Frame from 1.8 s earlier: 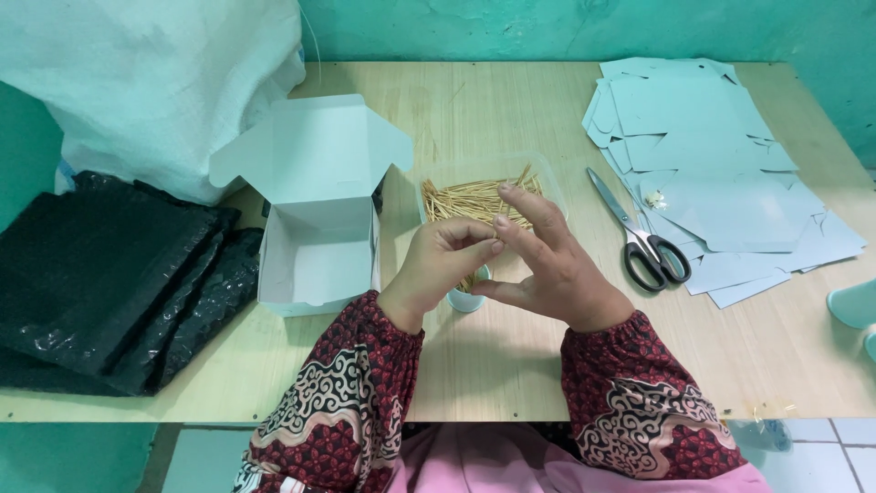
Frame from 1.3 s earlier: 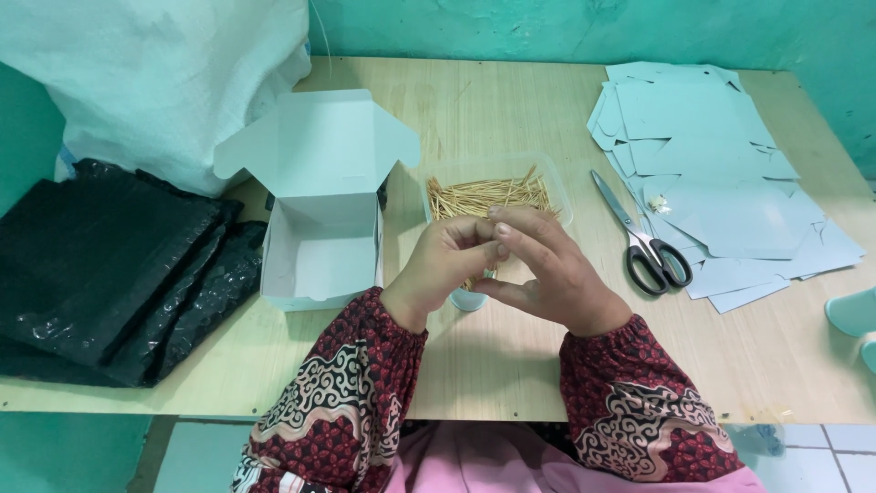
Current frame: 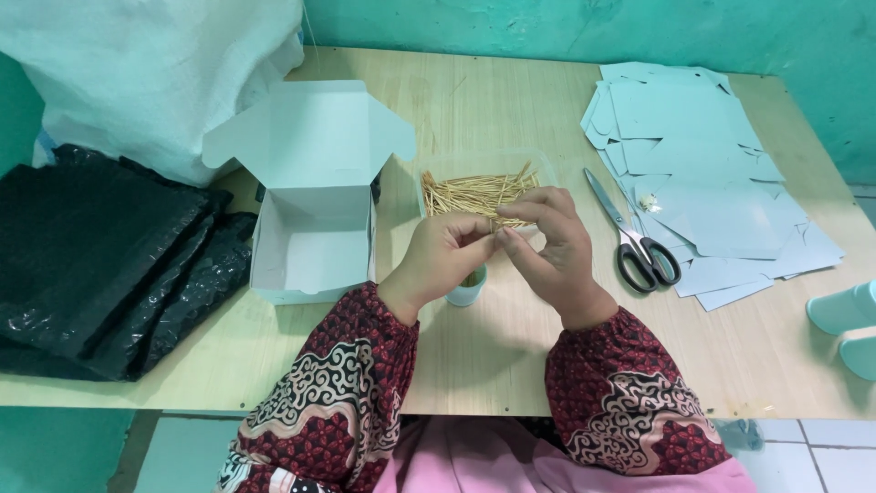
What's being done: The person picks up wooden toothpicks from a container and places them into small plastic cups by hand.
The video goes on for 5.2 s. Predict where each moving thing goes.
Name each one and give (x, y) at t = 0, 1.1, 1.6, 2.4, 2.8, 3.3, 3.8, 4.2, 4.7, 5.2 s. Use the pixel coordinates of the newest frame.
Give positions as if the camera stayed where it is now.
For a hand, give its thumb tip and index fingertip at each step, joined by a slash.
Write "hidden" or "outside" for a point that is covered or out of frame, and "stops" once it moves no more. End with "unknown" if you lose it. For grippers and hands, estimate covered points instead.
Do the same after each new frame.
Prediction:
small bunch of wooden toothpicks: (494, 229) (496, 242) (461, 267) hidden hidden hidden hidden hidden hidden hidden
left hand: (498, 241)/(504, 239) (499, 252)/(500, 254) (439, 258)/(463, 254) (448, 267)/(450, 248) (455, 296)/(465, 260) (456, 297)/(466, 258) (454, 293)/(460, 259) (459, 283)/(466, 247) (469, 192)/(469, 197) (467, 198)/(464, 204)
right hand: (500, 231)/(500, 207) (502, 238)/(500, 233) (470, 261)/(470, 257) (476, 255)/(461, 243) (500, 262)/(484, 262) (496, 263)/(473, 264) (507, 259)/(482, 266) (519, 241)/(487, 242) (495, 182)/(491, 177) (494, 197)/(496, 192)

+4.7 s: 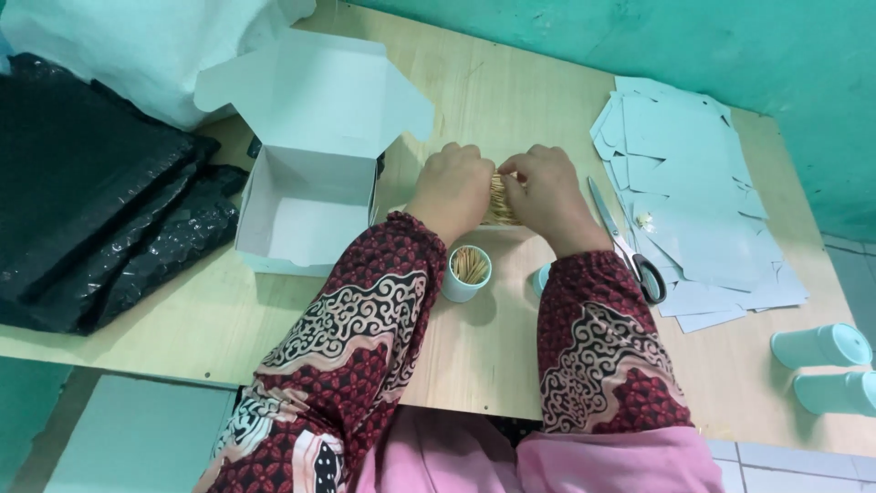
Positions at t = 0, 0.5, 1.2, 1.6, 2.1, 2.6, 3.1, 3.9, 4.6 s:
small bunch of wooden toothpicks: hidden hidden hidden (503, 185) (506, 191) (527, 205) (527, 196) (510, 202) (496, 236)
left hand: (479, 184)/(478, 189) (476, 190)/(472, 196) (480, 175)/(491, 169) (489, 165)/(486, 179) (486, 185)/(485, 200) (521, 211)/(533, 206) (523, 200)/(528, 199) (508, 200)/(515, 196) (506, 240)/(506, 234)
right hand: (508, 178)/(503, 173) (503, 193)/(505, 189) (509, 187)/(514, 188) (516, 180)/(523, 177) (529, 197)/(547, 168) (489, 251)/(561, 173) (490, 234)/(548, 166) (482, 253)/(535, 181) (473, 270)/(499, 198)

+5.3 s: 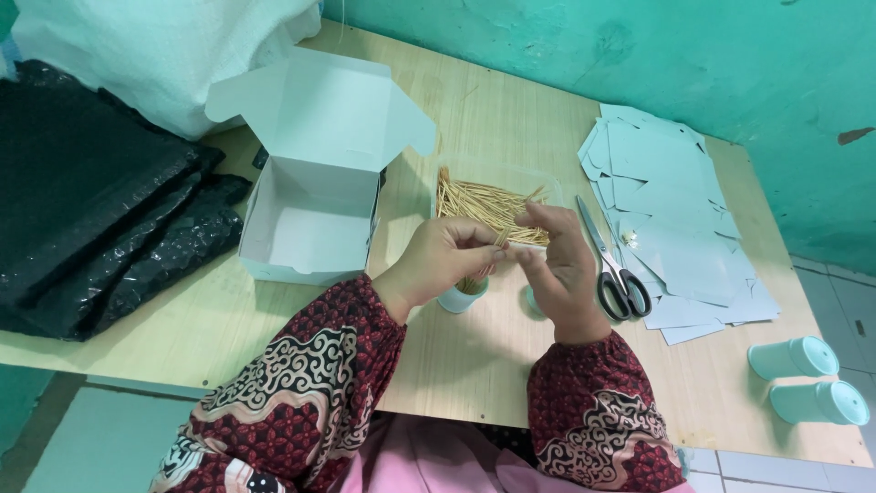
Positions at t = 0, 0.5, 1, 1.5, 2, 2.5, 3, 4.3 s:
small bunch of wooden toothpicks: (501, 244) (507, 256) (473, 271) (462, 276) (459, 278) hidden hidden hidden
left hand: (505, 255)/(507, 250) (509, 263)/(519, 256) (455, 256)/(475, 267) (447, 258)/(462, 271) (440, 247)/(459, 266) (439, 251)/(449, 276) (442, 254)/(446, 279) (470, 199)/(479, 200)
right hand: (520, 249)/(529, 203) (509, 252)/(511, 245) (482, 260)/(485, 259) (467, 269)/(470, 266) (459, 271)/(461, 272) (480, 265)/(464, 267) (488, 268)/(460, 277) (488, 219)/(495, 220)

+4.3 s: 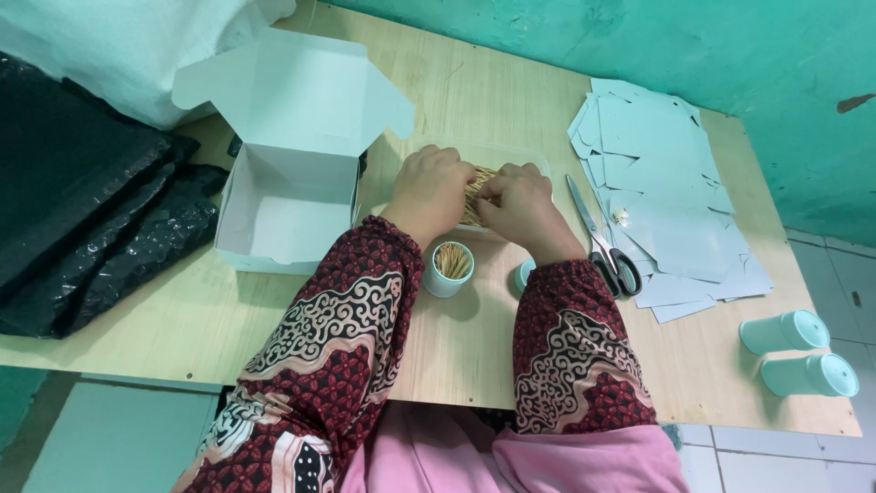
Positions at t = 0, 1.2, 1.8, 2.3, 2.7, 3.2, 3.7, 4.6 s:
small bunch of wooden toothpicks: (475, 185) (482, 174) (485, 146) (474, 178) (483, 196) (457, 169) (481, 210) (490, 220)
left hand: (457, 183)/(466, 184) (471, 169)/(471, 175) (486, 152)/(487, 151) (474, 171)/(474, 167) (487, 189)/(483, 183) (462, 163)/(463, 152) (495, 202)/(494, 188) (499, 226)/(497, 219)
right hand: (475, 203)/(482, 204) (516, 174)/(505, 173) (514, 186)/(525, 149) (482, 219)/(490, 198) (479, 222)/(486, 223) (493, 212)/(493, 216) (463, 252)/(503, 175) (494, 248)/(509, 179)

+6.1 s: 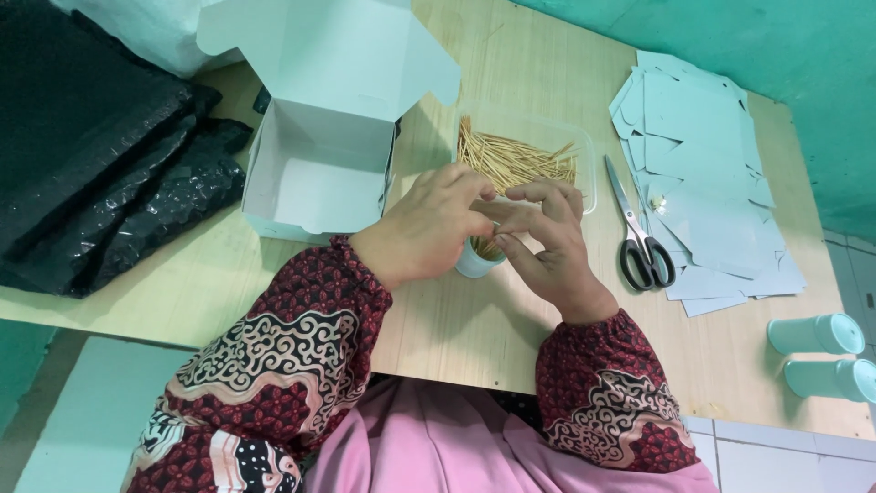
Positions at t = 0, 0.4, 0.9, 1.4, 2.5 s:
left hand: (462, 222)/(487, 236) (471, 209)/(479, 227) (476, 210)/(474, 228) (491, 153)/(494, 157) (483, 149)/(494, 158)
right hand: (495, 231)/(501, 230) (483, 236)/(487, 233) (534, 211)/(519, 212) (517, 162)/(515, 157) (523, 160)/(519, 170)

